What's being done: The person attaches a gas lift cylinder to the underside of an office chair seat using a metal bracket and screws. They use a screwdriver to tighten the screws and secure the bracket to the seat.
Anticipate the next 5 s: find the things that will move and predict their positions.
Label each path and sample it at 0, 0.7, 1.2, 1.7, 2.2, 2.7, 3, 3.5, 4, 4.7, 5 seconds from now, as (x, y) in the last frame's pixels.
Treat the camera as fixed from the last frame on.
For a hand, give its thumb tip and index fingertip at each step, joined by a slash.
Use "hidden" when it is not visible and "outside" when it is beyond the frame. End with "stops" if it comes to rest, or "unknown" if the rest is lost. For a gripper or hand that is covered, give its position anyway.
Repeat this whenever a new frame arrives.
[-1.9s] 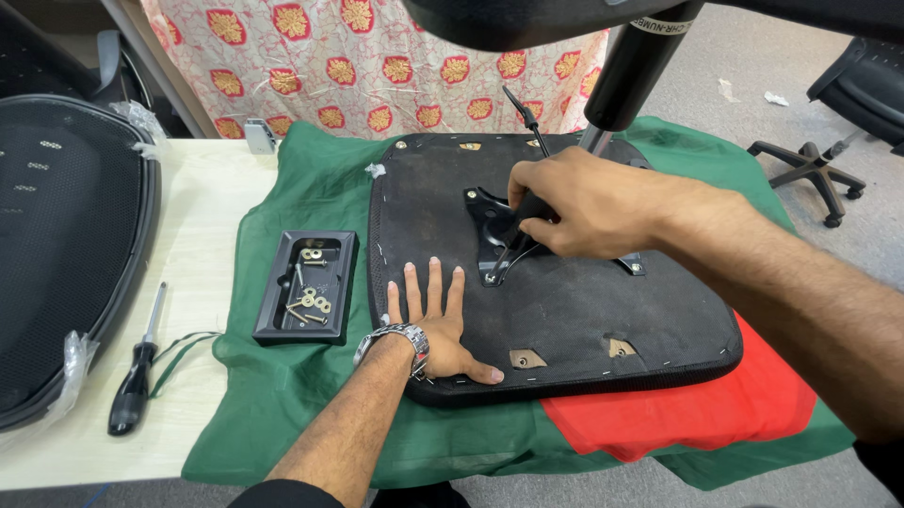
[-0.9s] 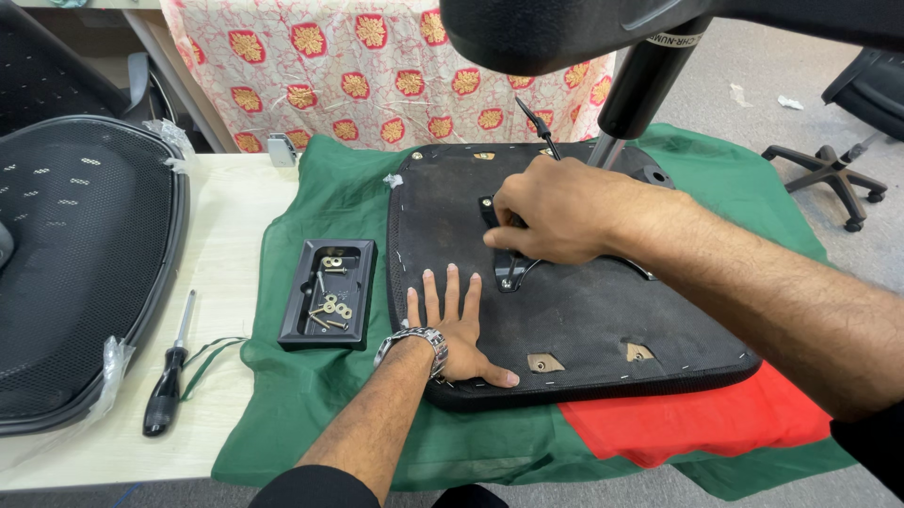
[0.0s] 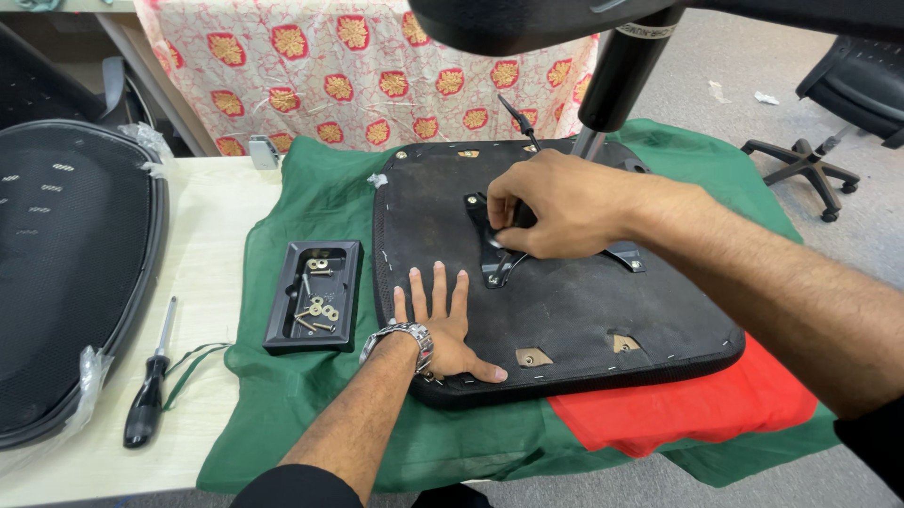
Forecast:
right hand: (508, 239)/(511, 227) (538, 255)/(507, 237) (511, 253)/(523, 231) (500, 228)/(522, 210) (516, 234)/(504, 211) (522, 234)/(504, 212) (507, 215)/(522, 202) (509, 216)/(546, 210) (519, 242)/(503, 214) (517, 209)/(526, 203) (547, 226)/(519, 216)

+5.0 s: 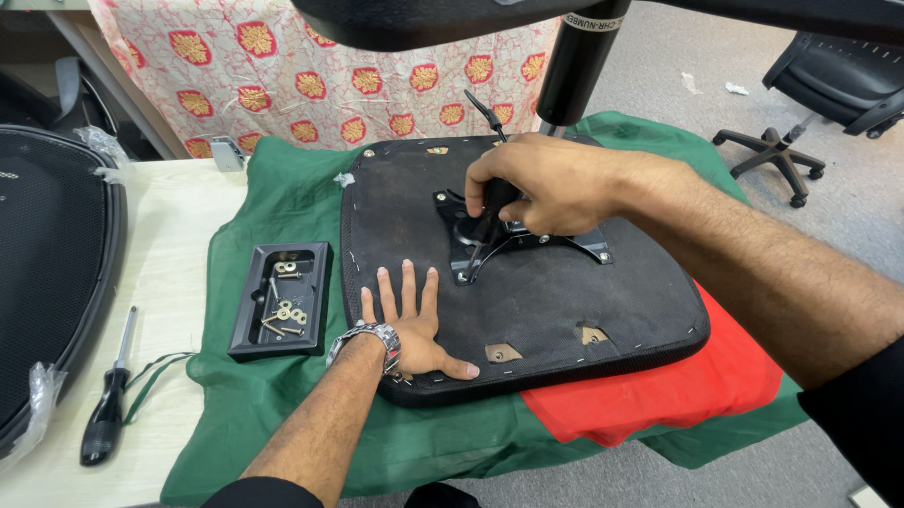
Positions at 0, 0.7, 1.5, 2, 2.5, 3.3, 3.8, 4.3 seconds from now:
black-handled screwdriver: (487, 222) (495, 221) (487, 227) (487, 225) (476, 216) (481, 224) (482, 220) (467, 218)
right hand: (509, 223)/(481, 214) (499, 229)/(491, 202) (495, 241)/(483, 221) (493, 242)/(481, 219) (476, 225)/(473, 188) (491, 243)/(476, 222) (499, 232)/(479, 197) (459, 226)/(447, 179)

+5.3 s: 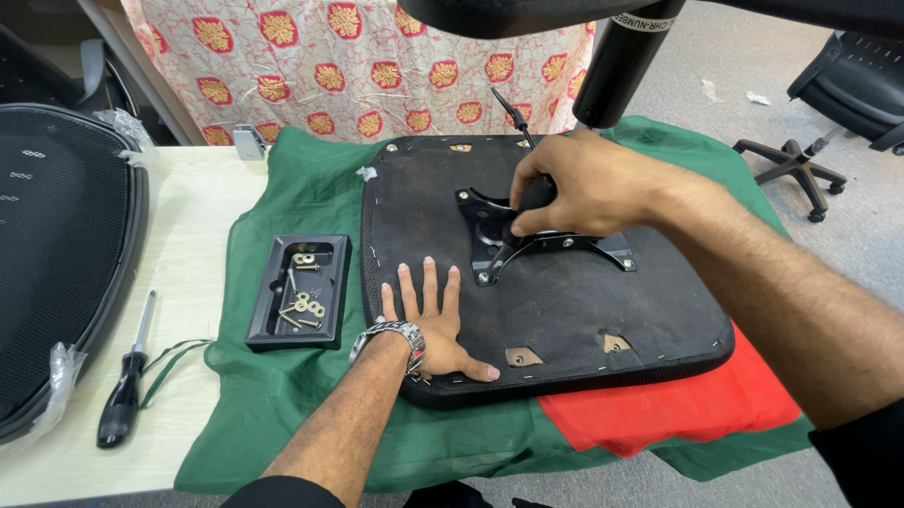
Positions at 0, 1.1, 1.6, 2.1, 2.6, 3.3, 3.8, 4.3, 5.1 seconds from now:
black-handled screwdriver: (517, 229) (521, 229) (538, 244) (530, 242) (524, 245) (516, 240) (509, 228) (498, 225) (513, 221)
right hand: (513, 234)/(524, 207) (511, 195)/(513, 178) (544, 252)/(537, 225) (533, 236)/(555, 216) (527, 237)/(526, 229) (500, 227)/(519, 210) (533, 235)/(507, 210) (508, 227)/(471, 192) (506, 200)/(513, 151)

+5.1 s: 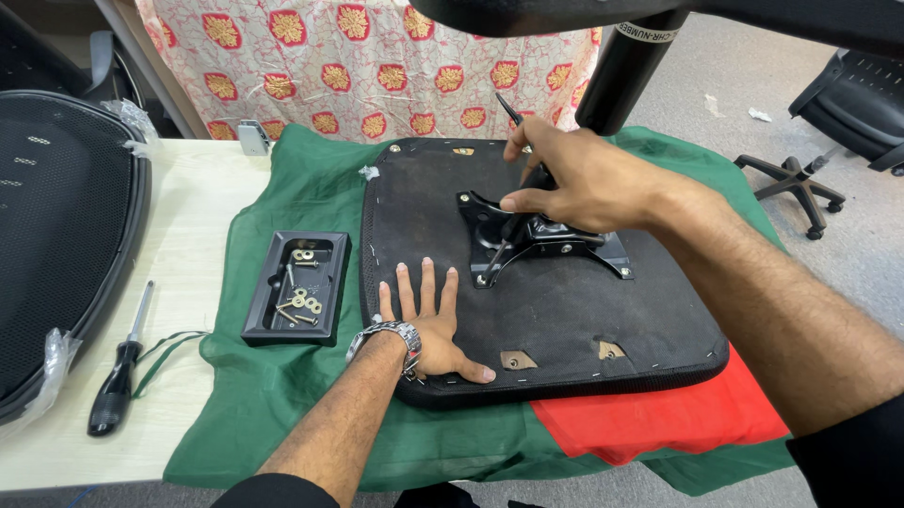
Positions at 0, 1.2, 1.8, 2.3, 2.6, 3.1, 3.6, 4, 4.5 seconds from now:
black-handled screwdriver: (514, 223) (528, 237) (528, 236) (530, 230) (532, 231) (536, 236) (535, 235) (541, 244) (534, 248)
right hand: (508, 202)/(516, 154) (521, 230)/(536, 208) (516, 219)/(539, 219) (540, 242)/(525, 220) (534, 213)/(560, 215) (537, 224)/(559, 214) (541, 244)/(538, 217) (552, 231)/(587, 232) (526, 244)/(556, 227)

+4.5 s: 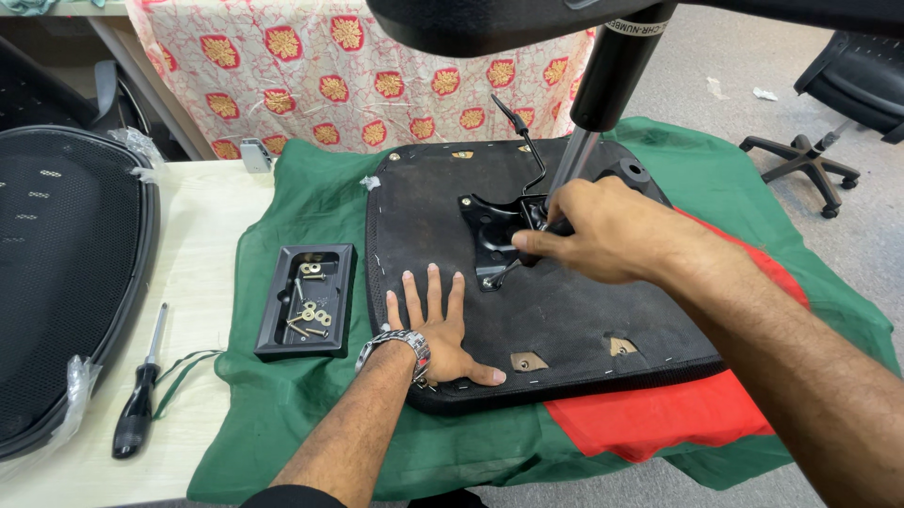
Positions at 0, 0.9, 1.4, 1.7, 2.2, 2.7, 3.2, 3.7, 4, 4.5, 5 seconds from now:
black-handled screwdriver: (534, 251) (532, 247) (531, 248) (525, 248) (530, 240) (532, 250) (529, 246) (525, 242) (544, 255) (597, 271) (571, 290)
left hand: (501, 387)/(454, 276) (501, 387)/(454, 275) (501, 384)/(454, 275) (500, 386)/(454, 275) (501, 388)/(454, 276) (500, 387)/(452, 277) (500, 387)/(453, 277) (501, 387)/(453, 276) (500, 386)/(450, 276) (500, 355)/(458, 279) (492, 286)/(500, 281)
right hand: (526, 248)/(555, 228) (527, 234)/(560, 223) (541, 239)/(561, 225) (526, 261)/(520, 223) (528, 250)/(533, 218) (531, 236)/(546, 219) (528, 233)/(554, 217) (536, 245)/(523, 216) (563, 264)/(565, 242) (631, 278)/(631, 265) (581, 306)/(596, 293)

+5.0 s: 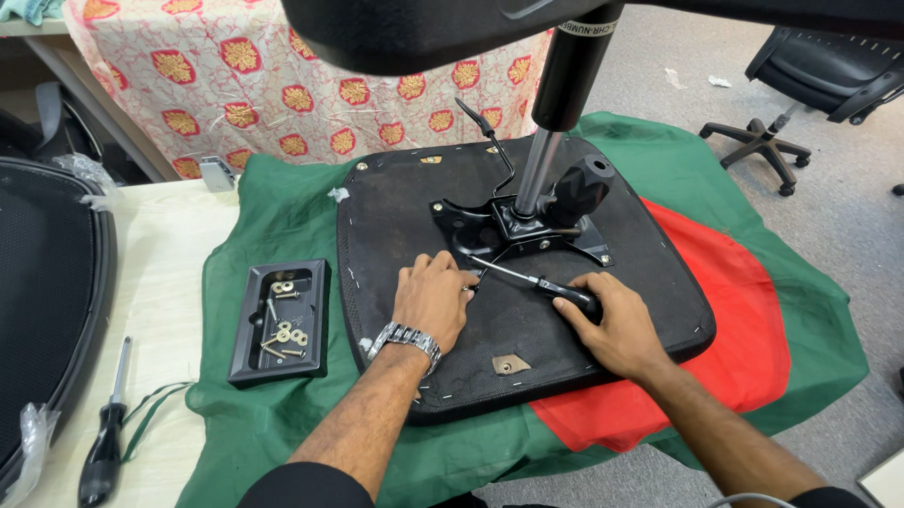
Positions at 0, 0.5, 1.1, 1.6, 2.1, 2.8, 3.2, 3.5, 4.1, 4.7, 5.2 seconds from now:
black-handled screwdriver: (548, 288) (561, 271) (565, 272) stops
left hand: (470, 290)/(477, 284) (472, 286)/(469, 284) (472, 282)/(457, 275) (468, 293)/(462, 285) (474, 292)/(458, 278) (475, 282)/(454, 279) (474, 276)/(456, 277) (472, 292)/(475, 282) (472, 289)/(459, 288) stops
right hand: (559, 303)/(573, 290) (571, 287)/(579, 293) stops

